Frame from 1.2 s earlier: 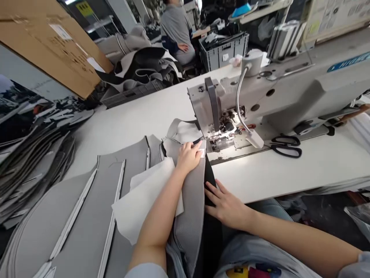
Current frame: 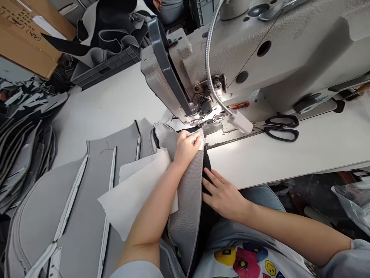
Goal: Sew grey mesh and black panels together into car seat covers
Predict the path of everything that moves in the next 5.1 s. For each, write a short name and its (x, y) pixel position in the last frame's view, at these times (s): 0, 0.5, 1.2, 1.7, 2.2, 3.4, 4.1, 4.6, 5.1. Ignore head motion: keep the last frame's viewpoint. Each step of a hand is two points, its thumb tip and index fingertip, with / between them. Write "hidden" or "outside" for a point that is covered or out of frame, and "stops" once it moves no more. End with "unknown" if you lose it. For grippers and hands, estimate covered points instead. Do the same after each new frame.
grey mesh seat cover: (101, 197) (107, 202) (111, 202) (117, 194) (117, 193) (163, 181) (163, 181) (170, 180) (162, 154)
black fabric panel: (206, 208) (209, 208) (206, 195) (213, 201) (213, 204) hidden hidden (224, 222) (198, 229)
left hand: (198, 137)/(199, 131) (199, 134)/(201, 134) (196, 163)/(200, 138) (203, 151)/(202, 130) (205, 161)/(203, 139) unknown
right hand: (204, 197)/(198, 190) (206, 206)/(201, 197) (209, 226)/(199, 219) (213, 203)/(210, 201) (211, 196)/(210, 193) unknown

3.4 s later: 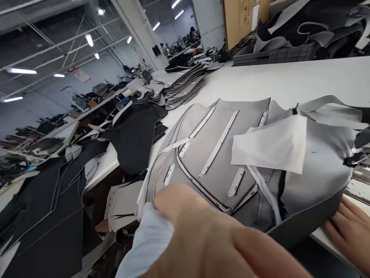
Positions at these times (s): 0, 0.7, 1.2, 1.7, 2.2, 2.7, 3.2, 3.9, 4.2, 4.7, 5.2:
grey mesh seat cover: (237, 162) (237, 162) (236, 167) (247, 145) (220, 140) (217, 138) (221, 135) (228, 131) (224, 136) (226, 136) (226, 132)
black fabric panel: hidden hidden (293, 255) (270, 226) (280, 246) (271, 225) (282, 222) (271, 213) (269, 216) (265, 220) (273, 213)

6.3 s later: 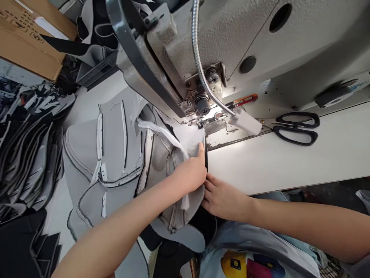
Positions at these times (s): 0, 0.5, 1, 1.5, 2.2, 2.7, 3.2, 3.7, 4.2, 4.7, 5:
grey mesh seat cover: (130, 166) (128, 162) (125, 159) (127, 158) (126, 155) (129, 153) (129, 151) (126, 151) (127, 155) (121, 150) (117, 152)
black fabric panel: (199, 224) (208, 215) (214, 212) (219, 207) (220, 202) (221, 207) (216, 208) (184, 194) (184, 204) (186, 198) (191, 194)
left hand: (201, 166)/(200, 143) (201, 161)/(202, 138) (196, 159)/(200, 139) (194, 153)/(201, 134) (193, 149)/(200, 133) (195, 147)/(203, 138) (201, 150)/(201, 136) (177, 158)/(192, 143) (200, 158)/(201, 138) (200, 147)/(201, 129) (202, 148)/(200, 131)
right hand: (204, 199)/(200, 195) (210, 178)/(203, 175) (212, 177)/(201, 175) (222, 169)/(205, 166) (228, 175)/(205, 172) (218, 179)/(203, 178) (219, 189)/(200, 186) (208, 205)/(188, 198) (203, 197)/(189, 195) (203, 178)/(190, 177) (217, 152)/(202, 157)

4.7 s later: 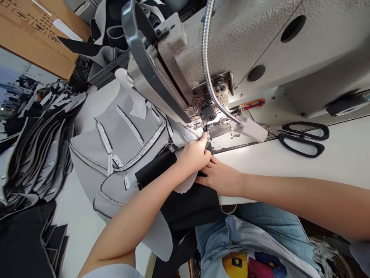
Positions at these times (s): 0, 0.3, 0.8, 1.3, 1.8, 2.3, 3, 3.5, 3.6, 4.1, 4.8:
grey mesh seat cover: (127, 151) (123, 152) (117, 155) (116, 155) (117, 158) (124, 152) (127, 153) (121, 154) (119, 156) (117, 151) (125, 150)
black fabric panel: (188, 201) (193, 197) (195, 194) (200, 197) (198, 199) (195, 199) (191, 195) (197, 195) (197, 196) (198, 195) (202, 199)
left hand: (203, 150)/(205, 132) (205, 150)/(204, 134) (202, 149)/(208, 137) (205, 147)/(201, 131) (200, 152)/(203, 140) (204, 144)/(210, 137) (204, 142)/(206, 133) (206, 146)/(206, 137) (205, 146)/(206, 139) (207, 147)/(206, 138) (206, 148)/(204, 133)
right hand: (206, 181)/(192, 180) (220, 156)/(205, 161) (218, 137)/(207, 134) (214, 140)/(206, 132) (226, 180)/(213, 167) (216, 181)/(209, 177) (213, 175)/(206, 170) (219, 140)/(209, 135) (217, 140)/(208, 135) (214, 140)/(206, 134) (220, 168)/(215, 154)

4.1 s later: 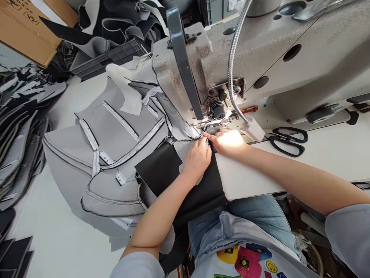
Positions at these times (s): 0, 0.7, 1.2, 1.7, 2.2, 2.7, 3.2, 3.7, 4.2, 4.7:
grey mesh seat cover: (116, 147) (125, 146) (123, 143) (123, 143) (127, 142) (128, 142) (128, 138) (125, 139) (119, 138) (104, 136)
black fabric panel: (197, 193) (203, 195) (200, 194) (198, 196) (195, 197) (193, 195) (195, 186) (195, 192) (194, 187) (205, 190)
left hand: (207, 146)/(206, 138) (205, 147)/(203, 133) (204, 144)/(207, 136) (205, 143)/(207, 135) (203, 143)/(208, 137) (204, 155)/(207, 137) (202, 148)/(205, 133) (202, 151)/(205, 144) (203, 137)/(202, 138) (225, 160)/(224, 154)
right hand: (214, 140)/(205, 134) (219, 166)/(215, 152) (216, 162)/(211, 159) (218, 161)/(210, 157) (212, 172)/(210, 173) (218, 189)/(200, 189) (212, 176)/(194, 170) (209, 184)/(199, 177) (207, 157)/(197, 152) (212, 144)/(206, 140)

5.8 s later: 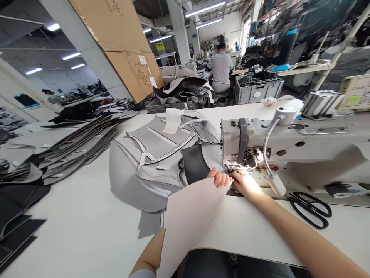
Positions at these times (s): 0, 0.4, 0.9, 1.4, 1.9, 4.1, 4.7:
grey mesh seat cover: (159, 154) (158, 157) (171, 156) (173, 156) (179, 156) (155, 210) (156, 198)
black fabric panel: (194, 205) (228, 233) (222, 223) (218, 224) (218, 220) (230, 237) (220, 219)
left hand: (210, 162)/(216, 180) (243, 188)/(234, 203) (219, 175)/(220, 175) (218, 171)/(221, 171) (224, 173)/(225, 174) (228, 207)/(231, 189) (211, 172)/(218, 165)
right hand: (233, 178)/(228, 178) (231, 181)/(229, 181) (226, 180)/(225, 183) (236, 201)/(224, 185) (235, 193)/(222, 180) outside (239, 224)/(218, 213)

